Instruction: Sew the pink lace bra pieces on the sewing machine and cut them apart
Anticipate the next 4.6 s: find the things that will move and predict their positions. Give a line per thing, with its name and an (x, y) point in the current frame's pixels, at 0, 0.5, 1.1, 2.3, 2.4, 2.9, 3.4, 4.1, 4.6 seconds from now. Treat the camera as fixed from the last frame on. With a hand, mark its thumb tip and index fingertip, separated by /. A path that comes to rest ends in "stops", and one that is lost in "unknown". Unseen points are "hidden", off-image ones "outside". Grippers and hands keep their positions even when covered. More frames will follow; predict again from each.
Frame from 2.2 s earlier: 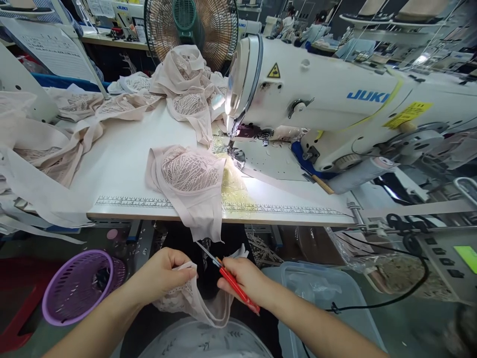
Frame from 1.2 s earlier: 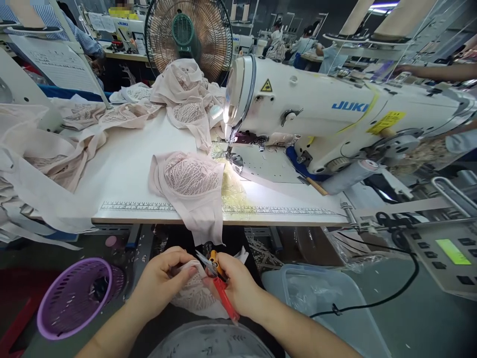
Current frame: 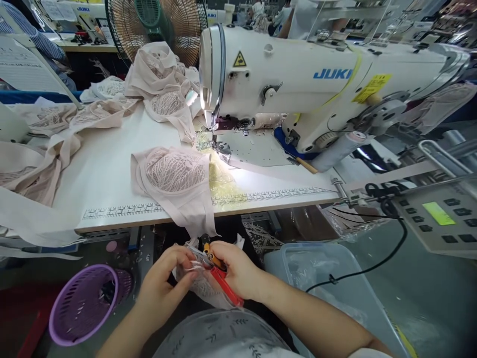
red and orange handled scissors: (216, 271) (221, 271) (222, 263) (223, 265) (223, 264) (245, 268) (246, 270) (243, 271) (224, 274)
pink lace bra piece: (206, 284) (208, 284) (210, 284) (210, 288) (210, 287) (212, 286) (215, 285) (214, 286) (199, 273)
left hand: (192, 267)/(189, 274) (194, 268)/(191, 280) (195, 269)/(189, 276) (200, 271)/(202, 278) (201, 271)/(202, 276) (205, 275)/(206, 280) (209, 274)/(209, 283) (207, 273)/(206, 282) (191, 259)/(188, 263)
right hand: (204, 274)/(222, 268) (209, 279)/(223, 271) (200, 280)/(213, 270) (198, 289)/(212, 276) (199, 288)/(212, 275) (238, 293)/(254, 270) (242, 292)/(256, 272) (239, 296)/(257, 275) (213, 296)/(225, 273)

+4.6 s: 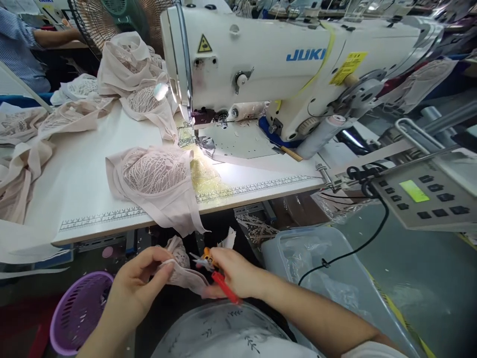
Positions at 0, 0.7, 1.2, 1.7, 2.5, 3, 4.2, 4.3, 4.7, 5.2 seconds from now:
red and orange handled scissors: (214, 271) (246, 258) (261, 260) (235, 255) (233, 254) (236, 254) (230, 264) (230, 264) (231, 265) (230, 252)
pink lace bra piece: (186, 274) (135, 288) (180, 278) (168, 282) (176, 264) stops
right hand: (203, 295)/(214, 270) (242, 258)/(253, 258) (243, 262)/(249, 259) (226, 262)/(236, 260) (224, 264)/(238, 255) (224, 263)/(236, 262) (221, 283)/(231, 265) (220, 283)/(232, 265) (220, 280)/(237, 268) (218, 262)/(233, 254)

